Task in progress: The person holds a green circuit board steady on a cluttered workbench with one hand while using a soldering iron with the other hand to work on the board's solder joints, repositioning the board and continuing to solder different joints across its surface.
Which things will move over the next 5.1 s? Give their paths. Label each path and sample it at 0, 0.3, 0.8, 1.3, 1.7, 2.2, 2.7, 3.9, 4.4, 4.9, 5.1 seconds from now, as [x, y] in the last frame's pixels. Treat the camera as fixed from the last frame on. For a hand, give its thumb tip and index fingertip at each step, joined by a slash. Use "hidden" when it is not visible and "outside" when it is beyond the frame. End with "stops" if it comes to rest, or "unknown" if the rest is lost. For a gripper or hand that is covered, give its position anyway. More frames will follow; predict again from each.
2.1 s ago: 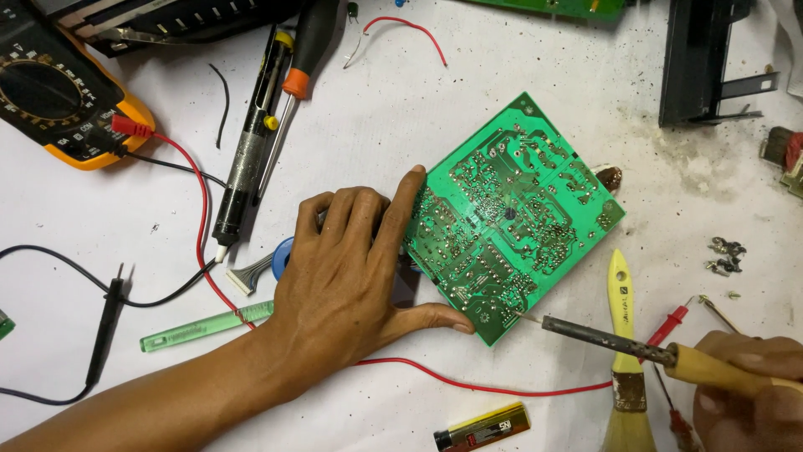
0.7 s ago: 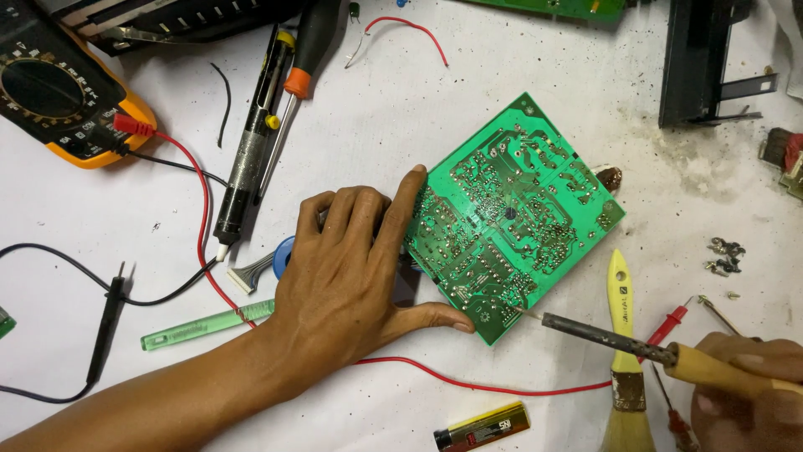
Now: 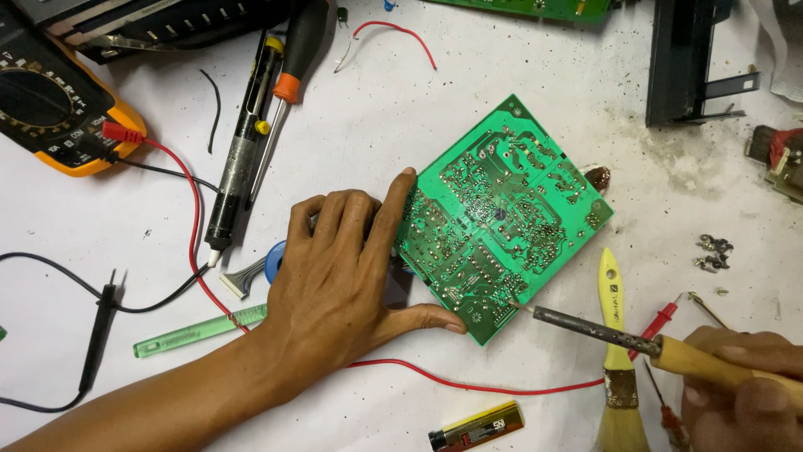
soldering iron with wooden handle: [661, 352] [660, 353] [684, 356] [669, 351] [665, 351] [664, 351] [659, 353] [667, 360] [659, 360] [679, 357] [663, 359]
right hand: [763, 384]/[729, 356] [765, 386]/[727, 357] [765, 380]/[749, 348] [737, 365]/[741, 353] [777, 392]/[734, 350] [775, 386]/[736, 358] [764, 394]/[728, 357] [743, 363]/[705, 365] [766, 393]/[732, 359] [701, 367]/[702, 361] [722, 378]/[734, 356]

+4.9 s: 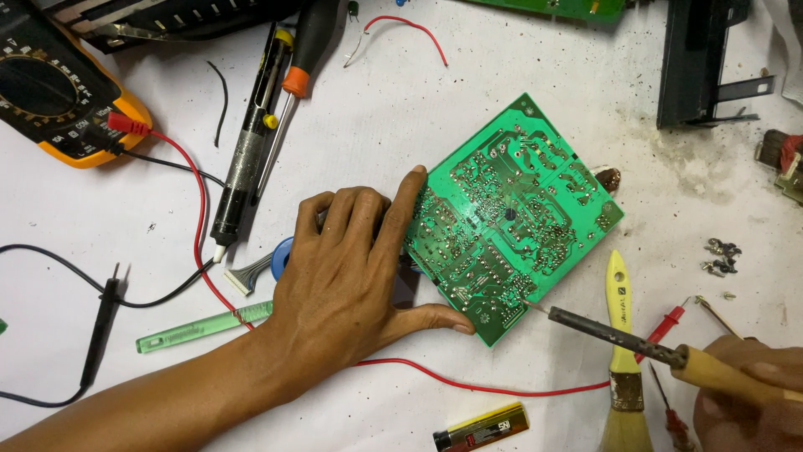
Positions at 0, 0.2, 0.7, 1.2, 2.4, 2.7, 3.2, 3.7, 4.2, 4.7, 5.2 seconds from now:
soldering iron with wooden handle: [683, 362] [666, 364] [664, 362] [680, 360] [667, 364] [664, 363] [672, 365] [667, 371] [666, 377] [675, 380] [666, 375]
right hand: [704, 372]/[705, 367] [726, 384]/[739, 361] [773, 402]/[736, 371] [706, 385]/[747, 357] [775, 408]/[739, 365] [776, 411]/[737, 368] [742, 365]/[732, 377] [762, 419]/[741, 370] [718, 391]/[723, 389] [711, 412]/[724, 387] [726, 388]/[719, 395]

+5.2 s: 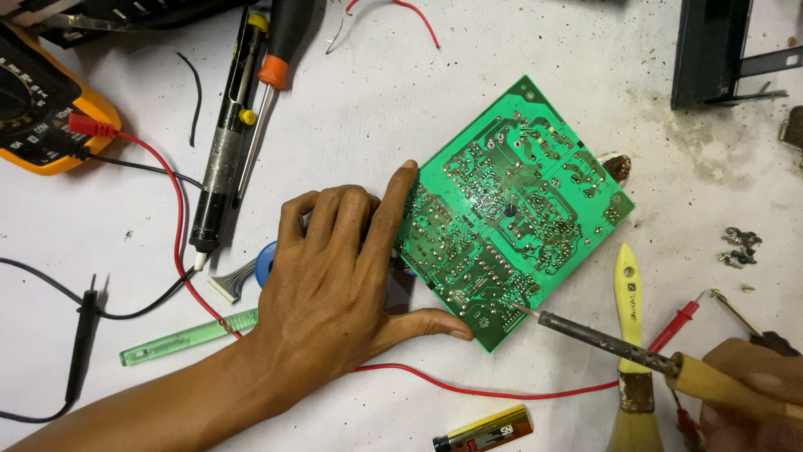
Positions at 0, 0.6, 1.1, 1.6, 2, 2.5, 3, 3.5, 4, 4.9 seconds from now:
soldering iron with wooden handle: [678, 369] [686, 370] [676, 369] [691, 372] [679, 372] [681, 372] [680, 372] [695, 370] [697, 353] [727, 296]
left hand: [473, 337]/[407, 168] [471, 337]/[406, 168] [472, 335]/[407, 168] [473, 337]/[408, 169] [473, 337]/[408, 169] [474, 337]/[408, 168] [472, 336]/[406, 168] [470, 336]/[404, 168] [467, 328]/[406, 166] [449, 133]/[424, 108]
right hand: [742, 383]/[734, 390] [706, 379]/[730, 385] [758, 426]/[747, 357] [698, 389]/[711, 394] [751, 380]/[746, 368] [697, 407]/[736, 404] [736, 375]/[756, 389] [695, 380]/[728, 375] [753, 365]/[715, 360] outside/[787, 322]

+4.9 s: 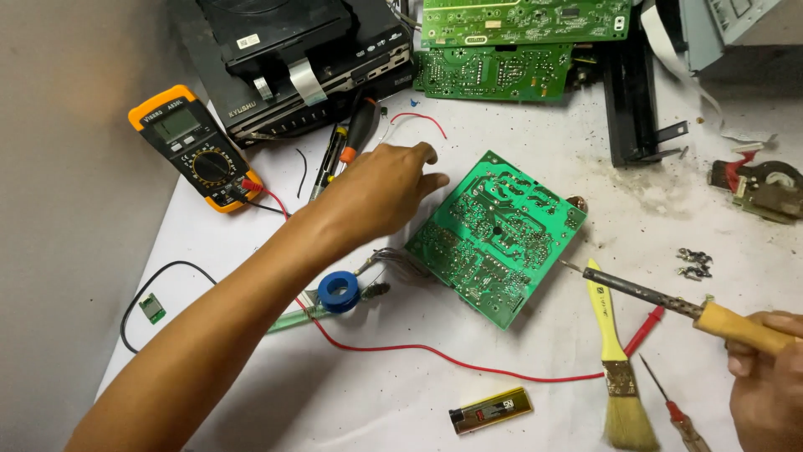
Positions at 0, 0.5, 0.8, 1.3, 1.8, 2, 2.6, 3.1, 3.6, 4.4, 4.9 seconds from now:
green circuit board with grey ribbon cable: [497, 236] [490, 233] [474, 175] [431, 229] [408, 142] [442, 209] [483, 239] [492, 237] [483, 242] stops
soldering iron with wooden handle: [703, 314] [707, 309] [722, 303] [745, 295] [786, 288] [775, 298] [681, 299] [703, 301] [710, 329] [753, 419] [736, 394]
left hand: [446, 182]/[433, 171] [463, 167]/[457, 174] [412, 129]/[412, 140] [372, 242]/[367, 244] [350, 194]/[324, 181] [398, 251]/[348, 233] [437, 300]/[416, 275] [413, 217]/[411, 224] [410, 186]/[421, 177] [408, 198]/[409, 187] [402, 193]/[409, 187]
right hand: [784, 352]/[759, 333] outside/[776, 333] outside/[798, 326] outside outside outside [766, 316]/[754, 311] [782, 329]/[752, 331] outside/[785, 339] outside [723, 405]/[746, 422]

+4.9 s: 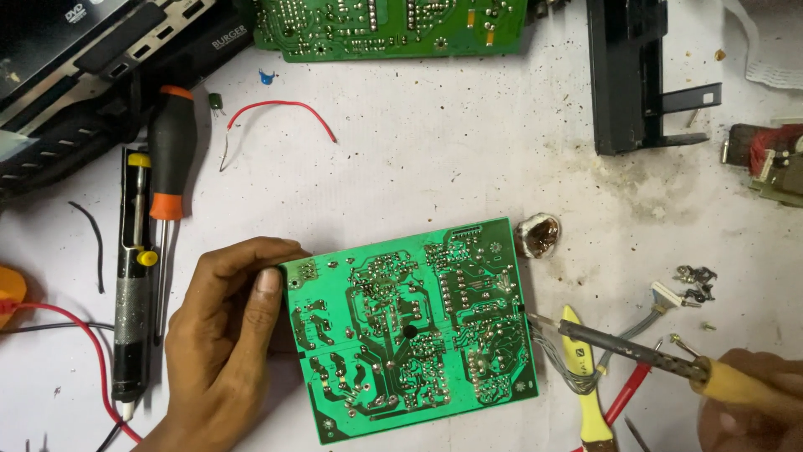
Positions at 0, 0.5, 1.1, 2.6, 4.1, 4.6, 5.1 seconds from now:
soldering iron with wooden handle: [703, 374] [693, 368] [696, 370] [714, 372] [733, 372] [730, 366] [721, 369]
right hand: [690, 389]/[711, 403] [763, 380]/[771, 396] [753, 372]/[757, 395] [785, 374]/[774, 396] [776, 378]/outside [755, 397]/[786, 388] outside/[757, 384]

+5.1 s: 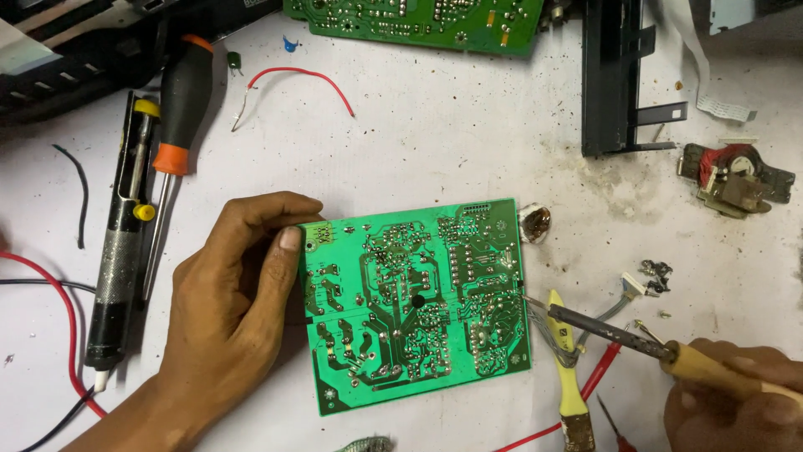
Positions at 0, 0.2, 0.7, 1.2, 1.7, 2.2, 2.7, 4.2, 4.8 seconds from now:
right hand: [739, 360]/[700, 370] [704, 372]/[696, 369] [703, 381]/[703, 370] [699, 376]/[719, 372] [709, 365]/[728, 383] [739, 370]/[696, 380] [712, 368]/[717, 383] [705, 386]/[705, 362] [710, 373]/[707, 381]

